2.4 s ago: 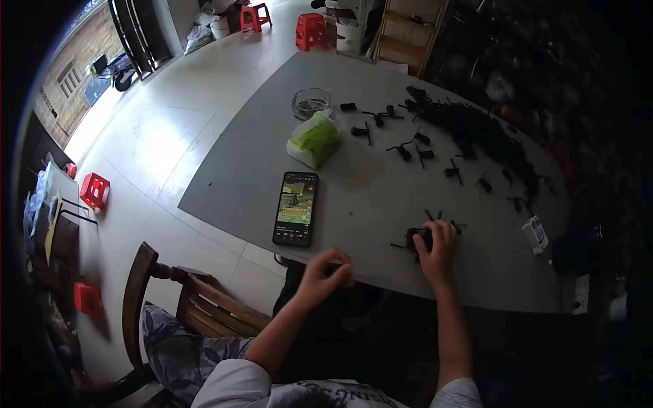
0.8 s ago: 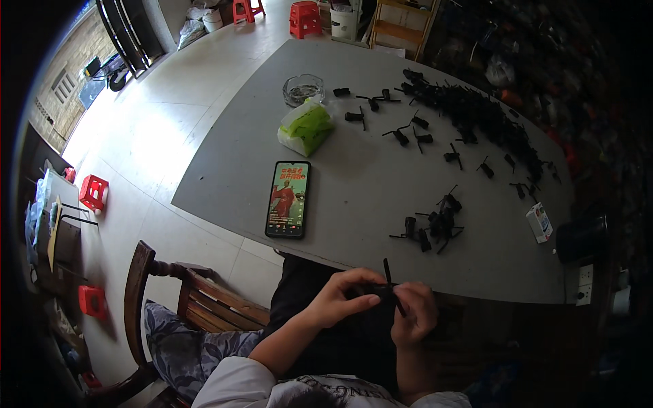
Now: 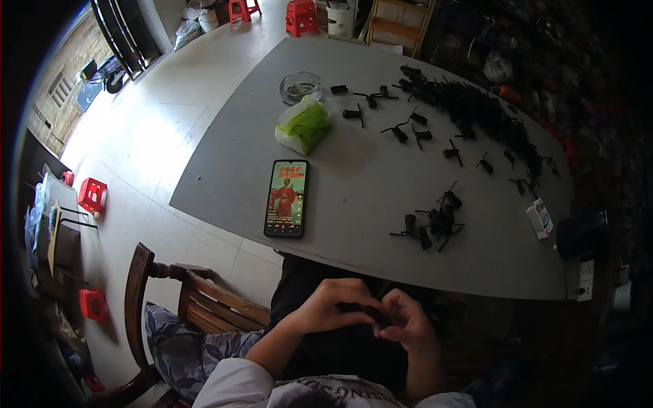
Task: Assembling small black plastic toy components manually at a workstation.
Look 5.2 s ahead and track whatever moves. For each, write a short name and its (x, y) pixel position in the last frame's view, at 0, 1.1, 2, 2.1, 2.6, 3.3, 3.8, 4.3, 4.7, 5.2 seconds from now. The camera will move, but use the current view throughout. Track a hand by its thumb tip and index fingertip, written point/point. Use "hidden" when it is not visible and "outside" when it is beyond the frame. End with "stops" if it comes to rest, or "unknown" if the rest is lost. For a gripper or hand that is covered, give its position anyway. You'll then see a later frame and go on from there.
black plastic part with stems: (377, 316) (393, 317) hidden hidden hidden hidden hidden hidden hidden hidden
black plastic part with stems: (424, 237) (424, 237) (425, 235) (421, 243) (386, 293) (388, 309) (396, 315) (377, 346) hidden hidden
black plastic part with stems: (410, 223) (410, 223) (410, 223) (410, 223) (410, 223) (410, 223) (410, 223) (410, 223) (410, 223) (382, 301)
left hand: (369, 323)/(379, 305) (389, 327)/(392, 311) (339, 282)/(352, 295) (345, 285)/(353, 298) (372, 295)/(376, 289) (382, 325)/(385, 312) (387, 331)/(390, 313) (367, 356)/(373, 342) (369, 312)/(377, 298) (370, 311)/(371, 296)
right hand: (382, 328)/(385, 314) (418, 305)/(392, 305) (424, 243)/(430, 237) (417, 255)/(426, 246) (391, 310)/(393, 296) (397, 311)/(395, 308) (423, 312)/(393, 314) (372, 357)/(368, 354) (400, 250)/(403, 235) (397, 303)/(386, 309)

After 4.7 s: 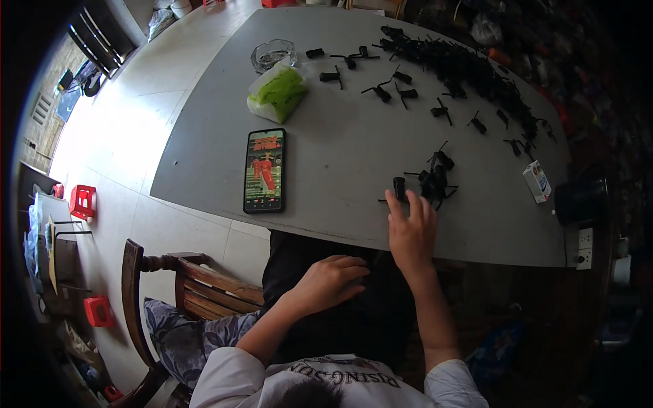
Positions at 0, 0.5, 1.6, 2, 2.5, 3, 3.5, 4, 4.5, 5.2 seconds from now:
black plastic part with stems: (399, 188) (370, 275) (357, 324) (368, 278) (374, 290) hidden hidden hidden hidden hidden
black plastic part with stems: hidden hidden hidden hidden (427, 190) (427, 190) (402, 204) (373, 272) (381, 290) (365, 320)
left hand: (361, 285)/(368, 270) (361, 285)/(361, 269) (352, 332)/(358, 320) (361, 289)/(362, 271) (368, 302)/(374, 284) (346, 278)/(346, 266) (356, 250)/(356, 232) (366, 285)/(377, 263) (372, 300)/(381, 273) (356, 331)/(361, 314)
right hand: (390, 217)/(392, 200) (388, 275)/(378, 282) (356, 338)/(350, 328) (369, 288)/(379, 269) (377, 298)/(379, 286) (399, 243)/(401, 232) (414, 210)/(413, 210) (374, 285)/(374, 271) (386, 275)/(379, 275) (359, 327)/(357, 320)

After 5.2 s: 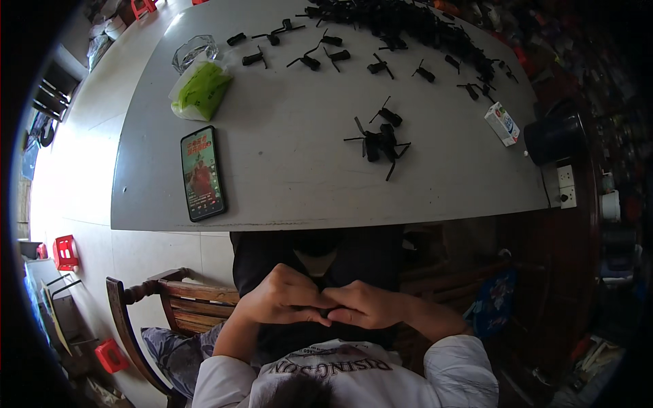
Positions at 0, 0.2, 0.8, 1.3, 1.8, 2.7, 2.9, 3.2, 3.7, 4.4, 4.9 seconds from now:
black plastic part with stems: (390, 152) (390, 152) (324, 260) (327, 260) (322, 260) (317, 288) (316, 303) hidden hidden hidden hidden
black plastic part with stems: (372, 151) (372, 151) (372, 151) (372, 151) (372, 151) (372, 151) (372, 151) (372, 151) (373, 141) (377, 142) (336, 193)
black plastic part with stems: hidden hidden (376, 140) (376, 140) (376, 140) (376, 140) (376, 140) (376, 140) (367, 134) (356, 127) (304, 148)
left hand: (326, 321)/(327, 303) (318, 284)/(316, 273) (322, 267)/(330, 248) (332, 272)/(329, 251) (326, 271)/(321, 251) (320, 299)/(316, 280) (319, 315)/(320, 295) (314, 294)/(314, 278) (297, 244)/(301, 254) (306, 239)/(308, 245) (319, 215)/(329, 202)
right hand: (328, 317)/(326, 308) (356, 220)/(358, 205) (348, 269)/(335, 257) (339, 255)/(333, 253) (332, 246)/(331, 254) (331, 278)/(316, 276) (324, 310)/(315, 300) (327, 266)/(325, 254) (366, 140)/(376, 135) (370, 168)/(371, 164) (380, 202)/(372, 201)

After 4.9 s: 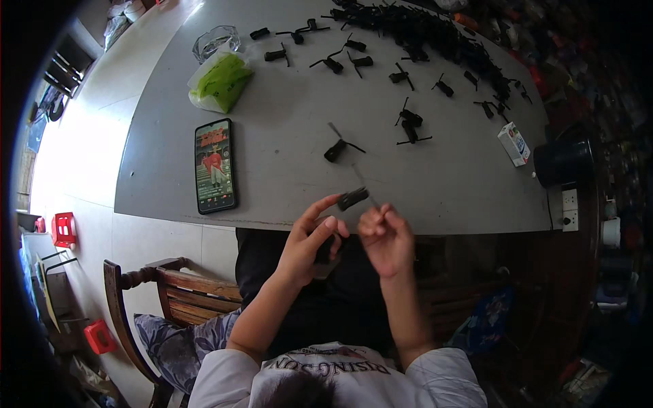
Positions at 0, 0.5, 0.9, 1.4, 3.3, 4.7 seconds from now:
black plastic part with stems: (352, 199) (340, 254) (342, 256) (336, 267) hidden hidden
black plastic part with stems: (335, 151) (335, 151) (335, 151) (335, 151) (326, 270) (326, 308)
left hand: (333, 219)/(343, 206) (334, 265)/(344, 244) (337, 267)/(348, 243) (337, 286)/(328, 259) (320, 278)/(320, 258) (328, 322)/(321, 299)
right hand: (394, 212)/(386, 210) (350, 265)/(349, 250) (350, 256)/(357, 253) (355, 251)/(341, 258) (352, 273)/(336, 249) (335, 307)/(325, 297)

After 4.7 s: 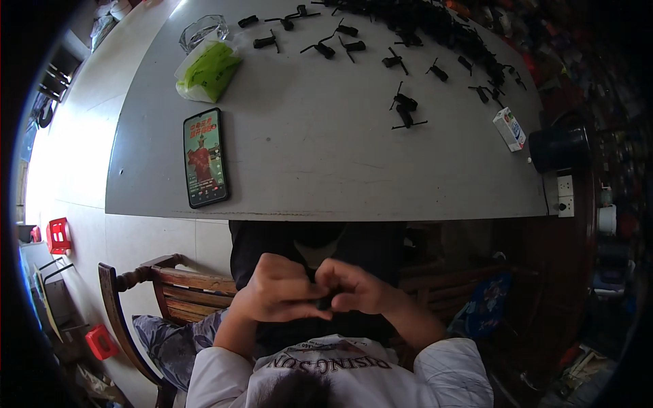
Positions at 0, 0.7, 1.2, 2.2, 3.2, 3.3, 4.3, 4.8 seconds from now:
black plastic part with stems: (405, 116) (405, 115) (343, 238) (331, 266) hidden hidden hidden hidden
black plastic part with stems: (406, 102) (406, 102) (406, 102) (406, 102) (377, 114) (366, 124) (335, 268) (326, 294)
left hand: (327, 314)/(319, 290) (284, 248)/(291, 254) (320, 237)/(322, 221) (333, 279)/(325, 257) (294, 236)/(299, 248) (295, 234)/(301, 243) (330, 275)/(323, 251) (325, 309)/(322, 285)
right hand: (334, 298)/(323, 288) (394, 141)/(395, 130) (344, 250)/(343, 242) (343, 251)/(328, 246) (371, 122)/(379, 117) (363, 132)/(371, 127) (338, 248)/(328, 253) (333, 291)/(323, 286)

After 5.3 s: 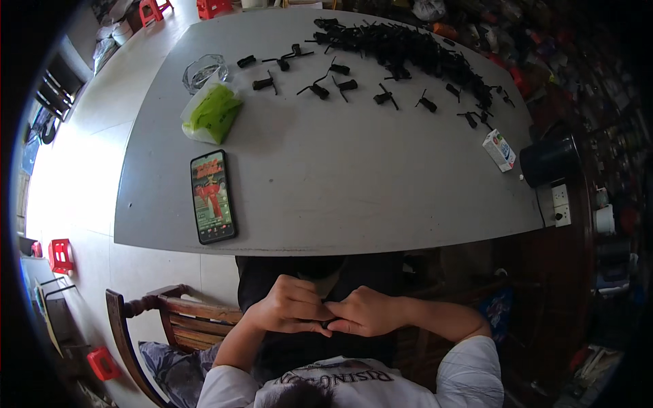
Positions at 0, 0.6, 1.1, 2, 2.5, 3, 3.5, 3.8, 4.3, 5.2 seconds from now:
small black hand tool: hidden (306, 230) (310, 238) (309, 234) (309, 238) (304, 233) (297, 283) (306, 294) hidden hidden
black plastic part without stems: (246, 61) (246, 61) (244, 58) (269, 45) (300, 62) (319, 100) (350, 169) (336, 175) (355, 261) (319, 286)
black plastic part with stems: (340, 69) (340, 69) (302, 64) hidden hidden hidden hidden hidden hidden hidden
black plastic part with stems: (348, 86) (347, 86) (312, 74) hidden hidden hidden hidden hidden hidden hidden
left hand: (325, 334)/(324, 315) (318, 234)/(307, 224) (321, 242)/(311, 229) (319, 236)/(311, 227) (320, 241)/(312, 229) (315, 236)/(307, 228) (292, 262)/(308, 265) (302, 269)/(316, 276) (219, 226)/(219, 204) (326, 292)/(324, 271)
right hand: (330, 327)/(334, 316) (352, 90)/(366, 71) (248, 76)/(250, 58) (312, 128)/(311, 113) (298, 73)/(299, 59) (334, 154)/(317, 144) (340, 171)/(336, 158) (334, 182)/(333, 172) (345, 258)/(346, 246) (336, 282)/(330, 262)

